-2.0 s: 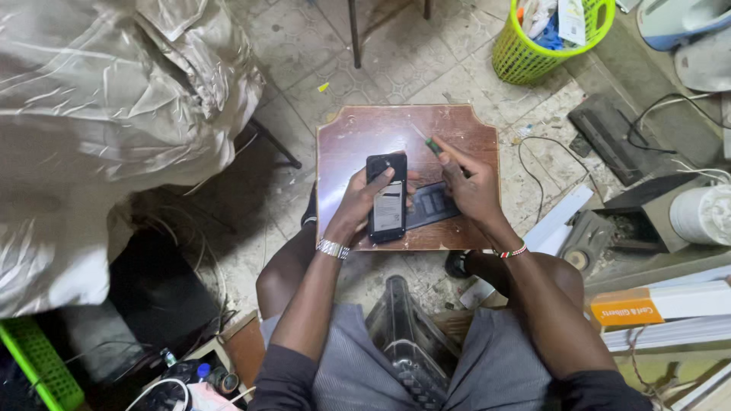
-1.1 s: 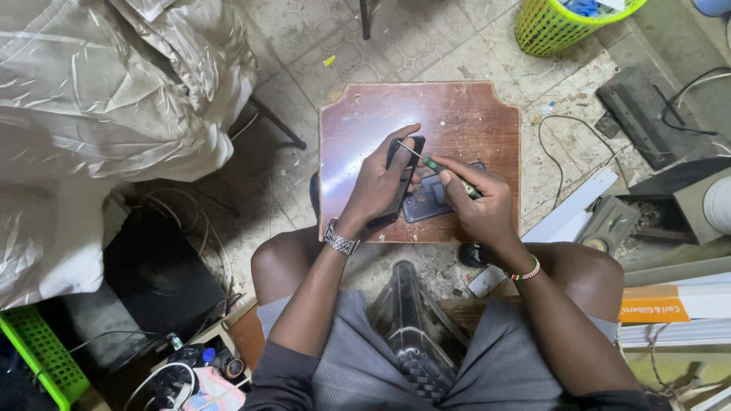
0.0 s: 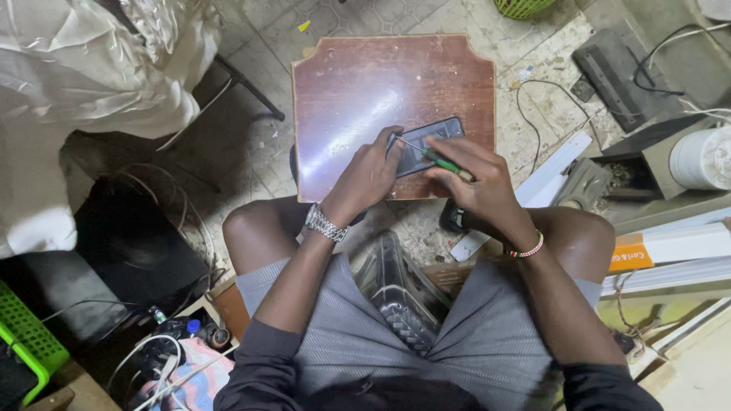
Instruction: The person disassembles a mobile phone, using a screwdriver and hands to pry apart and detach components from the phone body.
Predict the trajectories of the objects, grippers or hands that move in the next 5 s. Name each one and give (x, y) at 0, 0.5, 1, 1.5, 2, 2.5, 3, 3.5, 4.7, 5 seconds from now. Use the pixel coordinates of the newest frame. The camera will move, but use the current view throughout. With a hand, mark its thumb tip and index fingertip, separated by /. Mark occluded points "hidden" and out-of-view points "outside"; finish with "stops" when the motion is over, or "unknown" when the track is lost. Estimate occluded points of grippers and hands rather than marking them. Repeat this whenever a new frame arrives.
black smartphone body: (382, 169) (378, 159) (407, 166) (407, 168) (405, 171) (416, 163) (422, 162) (396, 160) (400, 154) (401, 151)
green-handled screwdriver: (436, 159) (426, 145) (467, 169) (467, 168) (465, 165) (453, 140) (454, 124) (458, 141) (436, 175) (436, 171)
gray-blue phone back cover: (423, 146) (452, 149) (468, 145) stops
left hand: (400, 142)/(398, 132) (398, 125)/(395, 120) (429, 148)/(425, 135) (432, 142)/(429, 134) (427, 145)/(422, 139) (431, 155)/(422, 139) (428, 159)/(423, 133) (406, 133)/(408, 127) (409, 147)/(402, 146) (407, 143)/(402, 142)
right hand: (432, 174)/(431, 140) (429, 145)/(417, 143) (468, 177)/(463, 162) (463, 177)/(459, 161) (461, 171)/(455, 155) (437, 162)/(438, 150) (437, 152)/(444, 153) (448, 155)/(454, 135) (450, 193)/(432, 174) (439, 174)/(420, 163)

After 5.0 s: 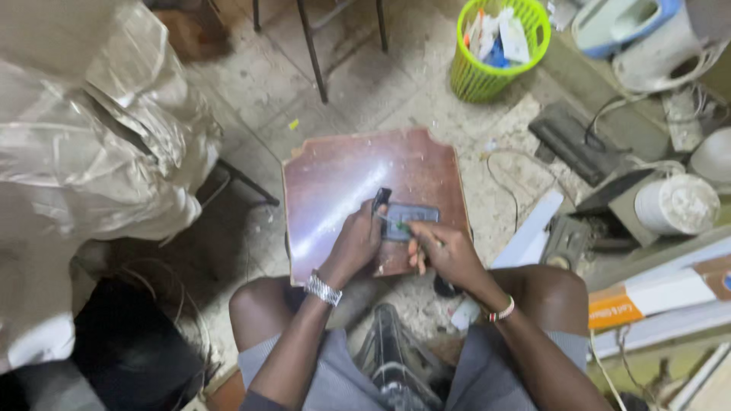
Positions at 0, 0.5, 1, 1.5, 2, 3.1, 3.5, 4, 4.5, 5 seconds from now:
black smartphone body: (377, 215) (383, 202) (383, 193) (383, 192) (382, 190) (394, 194) (397, 192) (406, 190) (365, 202) (366, 203)
green-handled screwdriver: (411, 229) (419, 221) (421, 209) (419, 209) (418, 209) (422, 191) (419, 187) (420, 175) (422, 187) (423, 192)
left hand: (381, 207)/(378, 206) (389, 198)/(386, 199) (389, 186)/(387, 192) (391, 185)/(387, 191) (387, 186)/(385, 193) (399, 201)/(392, 164) (397, 205)/(389, 161) (396, 205)/(392, 161) (374, 180)/(376, 180) (375, 186)/(379, 178)
right hand: (414, 233)/(397, 224) (419, 229)/(416, 202) (420, 214)/(415, 195) (421, 211)/(417, 193) (420, 220)/(418, 197) (406, 209)/(404, 201) (403, 204)/(400, 204) (407, 197)/(409, 202) (423, 207)/(429, 204) (427, 213)/(433, 212)

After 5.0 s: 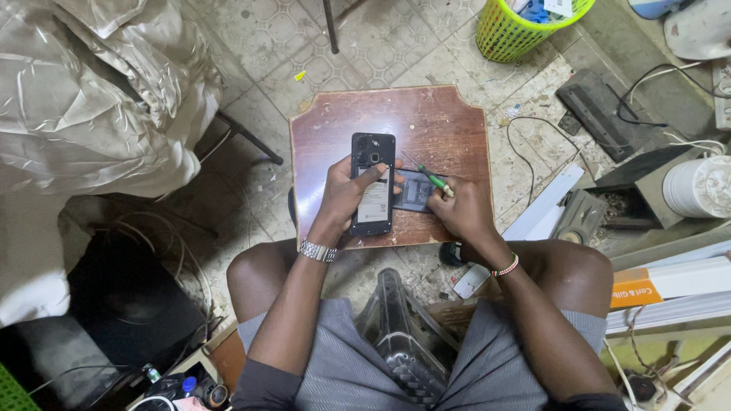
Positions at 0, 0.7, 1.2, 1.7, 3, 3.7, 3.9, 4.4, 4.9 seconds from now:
black smartphone body: (372, 184) (373, 191) (374, 195) (383, 200) (389, 207) (354, 181) (353, 184) (347, 180) (348, 178)
green-handled screwdriver: (431, 176) (426, 196) (436, 188) (469, 173) (403, 215) (430, 182) (440, 180) (416, 178) (415, 177)
small black motherboard cover plate: (373, 150) (370, 157) (374, 162) (386, 165) (393, 172) (416, 191) (424, 192) hidden hidden
left hand: (384, 166)/(387, 158) (391, 183)/(395, 157) (390, 180)/(398, 164) (375, 170)/(405, 158) (377, 153)/(409, 156) (324, 134)/(362, 129) (321, 134)/(367, 128) (316, 132)/(358, 121) (308, 135)/(364, 132)
right hand: (433, 197)/(440, 197) (433, 203)/(429, 186) (447, 196)/(441, 179) (434, 188)/(444, 171) (405, 195)/(406, 157) (434, 190)/(431, 181) (441, 190)/(438, 178) (408, 183)/(409, 176) (411, 208)/(411, 160)

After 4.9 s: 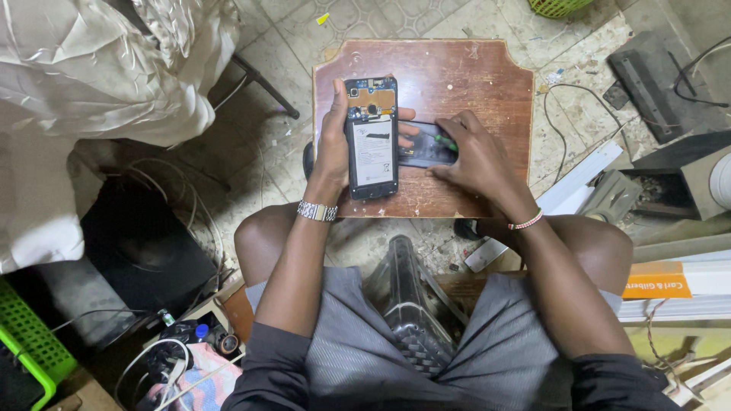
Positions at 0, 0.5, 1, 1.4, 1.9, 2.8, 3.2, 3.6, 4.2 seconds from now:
black smartphone body: (372, 137) (375, 132) (427, 140) (435, 179) (406, 153) (401, 161) stops
green-handled screwdriver: (443, 140) (428, 155) (494, 101) (475, 107) (474, 111) (473, 148) stops
left hand: (333, 85)/(393, 87) (325, 87)/(409, 102) (354, 100)/(428, 133) (413, 129)/(468, 166) (402, 114)/(432, 129) (411, 129)/(433, 120) (413, 129)/(433, 116) (415, 131)/(430, 114) (414, 133)/(428, 124)
right hand: (435, 174)/(440, 122) (410, 168)/(409, 169) (468, 112)/(465, 115) (463, 118)/(447, 117) (480, 121)/(471, 97) (480, 154)/(473, 134) (479, 152)/(472, 135) (476, 154)/(470, 136) (472, 153)/(466, 133)

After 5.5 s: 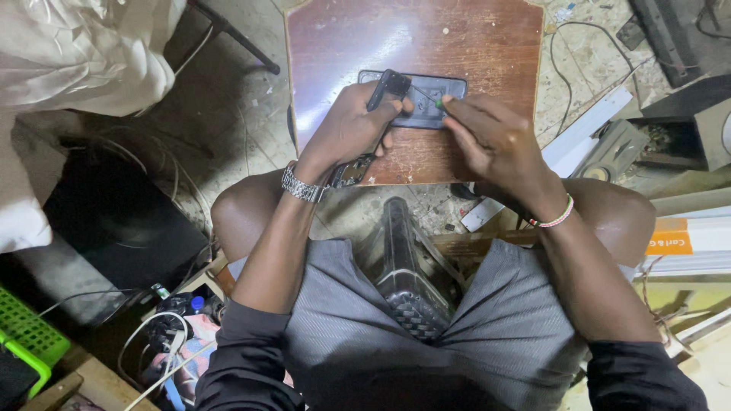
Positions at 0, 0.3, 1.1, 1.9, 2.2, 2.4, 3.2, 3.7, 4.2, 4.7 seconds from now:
black smartphone body: (372, 126) (367, 125) (354, 109) (368, 118) (365, 118) (365, 118) (369, 128) (376, 127) stops
green-handled screwdriver: (443, 103) (446, 114) (444, 127) (450, 102) (448, 101) (447, 101) (445, 115) (448, 111) stops
left hand: (398, 104)/(408, 112) (391, 98)/(400, 106) (368, 79)/(383, 88) (386, 89)/(406, 80) (388, 89)/(403, 88) (387, 89)/(402, 93) (388, 112)/(402, 113) (399, 111)/(409, 116) stops
right hand: (446, 123)/(440, 97) (454, 124)/(444, 109) (438, 139)/(434, 143) (448, 112)/(448, 89) (448, 110)/(448, 86) (448, 111)/(447, 88) (447, 121)/(436, 105) (455, 124)/(445, 109) (459, 109)/(450, 105) (448, 123)/(448, 91)

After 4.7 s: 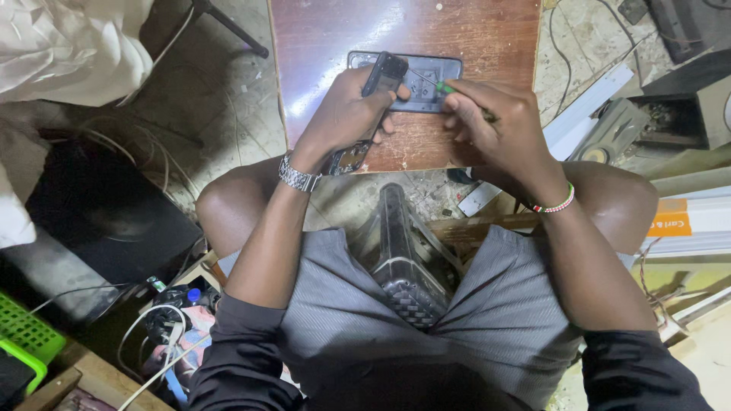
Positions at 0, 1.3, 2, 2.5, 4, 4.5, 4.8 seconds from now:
black smartphone body: (369, 112) (376, 114) (354, 93) (354, 93) (364, 115) stops
green-handled screwdriver: (450, 91) (438, 55) (440, 82) (437, 82) (445, 100) (443, 96) (453, 104)
left hand: (391, 92)/(403, 94) (396, 93)/(409, 96) (366, 66)/(387, 55) (366, 68)/(388, 53) (381, 99)/(405, 87) stops
right hand: (444, 105)/(444, 71) (433, 78)/(444, 78) (440, 93)/(438, 67) (437, 92)/(436, 68) (448, 108)/(437, 99) (450, 113)/(444, 93) (449, 112)/(439, 92)

